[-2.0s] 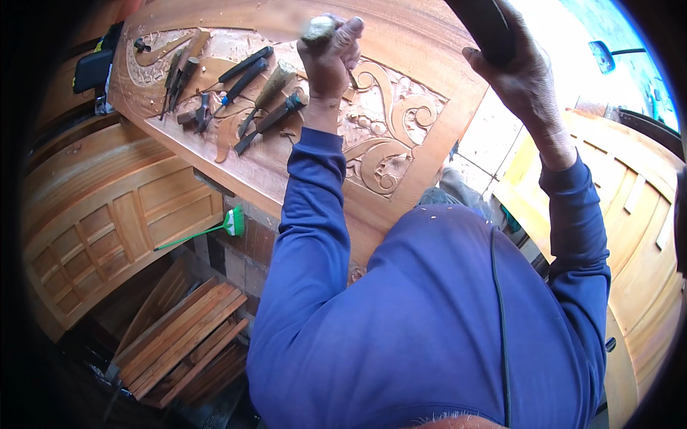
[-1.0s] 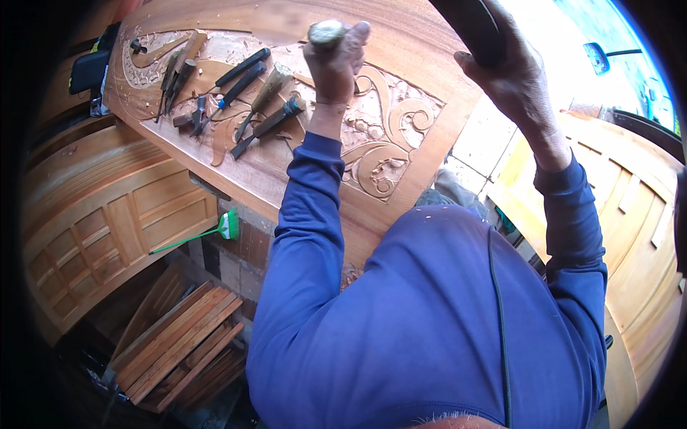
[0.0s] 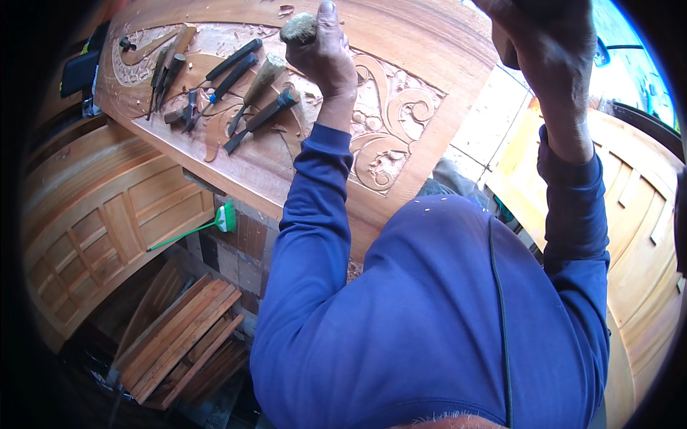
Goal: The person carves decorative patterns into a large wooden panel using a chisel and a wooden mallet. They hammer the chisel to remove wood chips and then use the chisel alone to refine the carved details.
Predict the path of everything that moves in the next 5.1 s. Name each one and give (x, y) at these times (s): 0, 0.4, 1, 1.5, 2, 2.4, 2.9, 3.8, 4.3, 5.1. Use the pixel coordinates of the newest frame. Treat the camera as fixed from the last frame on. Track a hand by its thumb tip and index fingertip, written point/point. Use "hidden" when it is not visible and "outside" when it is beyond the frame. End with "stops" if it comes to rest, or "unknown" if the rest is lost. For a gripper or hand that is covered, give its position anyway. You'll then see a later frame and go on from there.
dark wooden mallet: (515, 27) (374, 4) (514, 12) (476, 42) (455, 29) (451, 35) (447, 36) (502, 49) (505, 35) (468, 10)
chisel with mushroomed wooden handle: (309, 41) (314, 44) (326, 43) (287, 72) (249, 83) hidden hidden (236, 92) stops
chisel with thick tapered wooden handle: (257, 89) (257, 89) (257, 89) (257, 89) (257, 89) (261, 83) (225, 127) (296, 78) (297, 83) (311, 73)
left hand: (323, 6)/(327, 31) (338, 25)/(334, 40) (341, 12)/(341, 30) (248, 76)/(271, 41) (259, 93)/(245, 74) (277, 79)/(264, 60) (234, 69)/(223, 64) (250, 53)/(272, 61) (244, 52)/(276, 65) (292, 35)/(298, 44)

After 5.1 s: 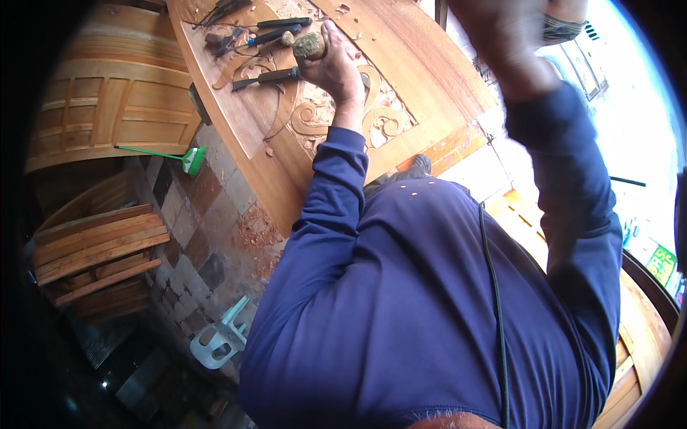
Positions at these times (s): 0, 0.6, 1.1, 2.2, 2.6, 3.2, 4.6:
dark wooden mallet: (458, 59) (408, 14) hidden (456, 70) (456, 70) (458, 74) (452, 80)
chisel with thick tapered wooden handle: (324, 56) (324, 45) (316, 60) (248, 72) (259, 61) stops
wide chisel with dark teal-banded handle: (268, 77) (268, 77) (268, 77) (268, 77) (268, 77) (279, 71) (283, 62)
left hand: (330, 26)/(330, 34) (337, 18)/(335, 36) (339, 37)/(337, 48) (278, 85)/(264, 71) (310, 63)/(300, 41) (320, 74)/(309, 55) (270, 35)/(286, 51)

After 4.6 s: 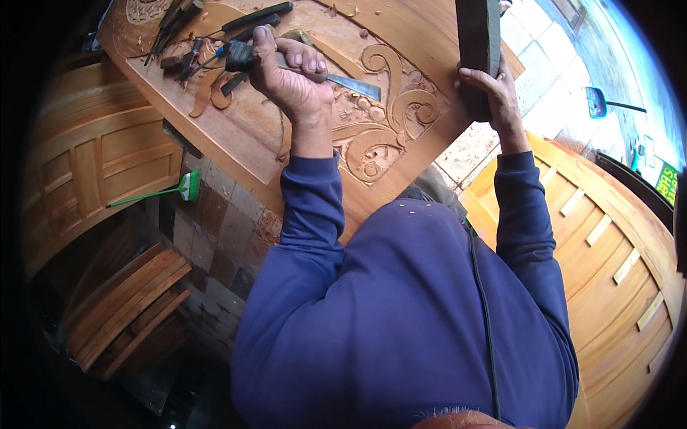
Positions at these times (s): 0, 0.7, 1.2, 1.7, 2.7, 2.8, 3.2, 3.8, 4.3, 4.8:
dark wooden mallet: (478, 48) (475, 54) (477, 47) (547, 24) (572, 79) (353, 52) (360, 18) (355, 52) (535, 58) (510, 23)
wide chisel with dark teal-banded handle: (295, 66) (316, 56) (330, 59) (343, 48) (350, 50) (373, 76) (359, 52) (367, 81) (346, 67) (348, 49)
left hand: (257, 33)/(282, 48) (292, 21)/(305, 42) (334, 23)/(338, 49) (369, 16)/(362, 35) (375, 27)/(367, 46) (377, 32)/(369, 48) (361, 19)/(354, 29) (367, 48)/(363, 64) (371, 44)/(362, 68) (373, 30)/(363, 53)
right hand: (465, 72)/(473, 49) (463, 74)/(473, 46) (461, 72)/(481, 29) unknown

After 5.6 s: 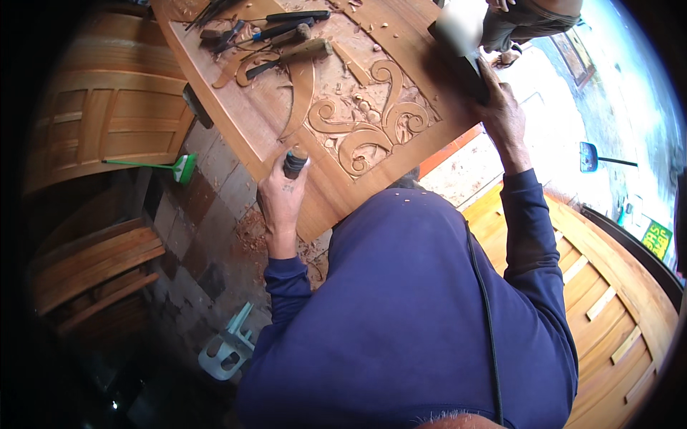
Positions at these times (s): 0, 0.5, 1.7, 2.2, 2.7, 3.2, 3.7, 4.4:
dark wooden mallet: (459, 56) (447, 61) (476, 71) (469, 68) (468, 90) (420, 228) (389, 234) (360, 181)
wide chisel with dark teal-banded handle: (292, 167) (288, 186) (291, 193) (288, 191) (280, 200) (265, 194) (287, 155) (238, 16)
left hand: (308, 163)/(290, 153) (305, 182)/(273, 161) (315, 194)/(285, 156) (309, 190)/(281, 154) (301, 202)/(292, 156) (286, 199)/(294, 161) (299, 162)/(290, 146) (278, 12)/outside
right hand: (468, 100)/(482, 61) (461, 92)/(479, 56) (464, 82)/(494, 67) (469, 89)/(492, 69) (443, 112)/(482, 124) (407, 232)/(405, 226) (345, 253)/(372, 218) (323, 202)/(335, 197)

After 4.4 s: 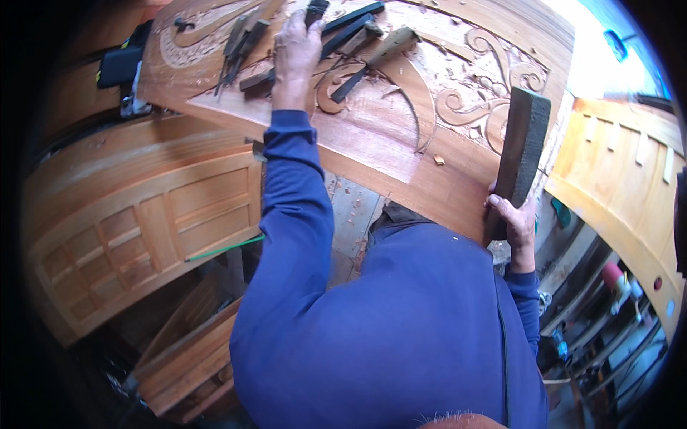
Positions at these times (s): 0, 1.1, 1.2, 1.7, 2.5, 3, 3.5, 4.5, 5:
dark wooden mallet: (517, 161) (552, 186) (554, 189) (571, 234) (573, 230) (660, 184) (645, 168) (644, 144) (671, 189)
wide chisel with dark teal-banded handle: (309, 21) (375, 0) stops
narrow black chisel with blue collar: (338, 39) (338, 0) outside (568, 76) (573, 65) (567, 46) (541, 49) (560, 77) (560, 80)
left hand: (323, 23)/(307, 14) (332, 17)/(322, 6) (347, 1)/outside (560, 21)/(563, 34) outside/(559, 26) (587, 51)/(579, 56) outside/(528, 11) (589, 52)/(584, 56) (581, 33)/(576, 42)
right hand: (493, 198)/(498, 188) (519, 199)/(516, 185) (521, 205)/(520, 191) (532, 242)/(535, 229) (538, 237)/(542, 226) unknown

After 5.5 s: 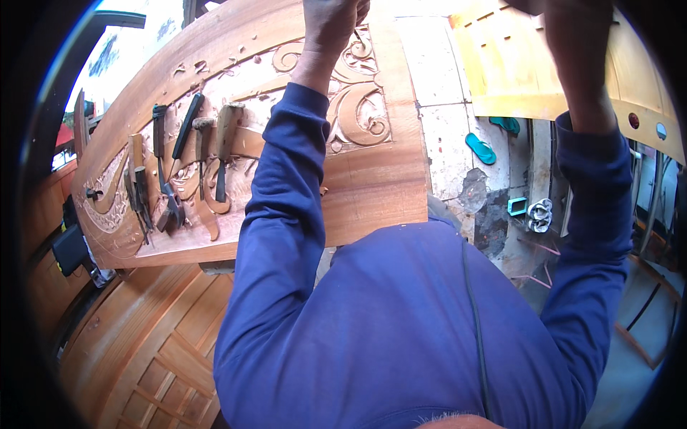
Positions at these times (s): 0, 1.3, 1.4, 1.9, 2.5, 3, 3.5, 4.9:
dark wooden mallet: hidden (586, 32) (585, 29) (559, 16) (523, 3) (570, 30) hidden hidden
narrow black chisel with blue collar: (355, 30) (333, 16) (339, 24) (354, 25) (349, 30) (354, 24) (357, 29) (300, 2)

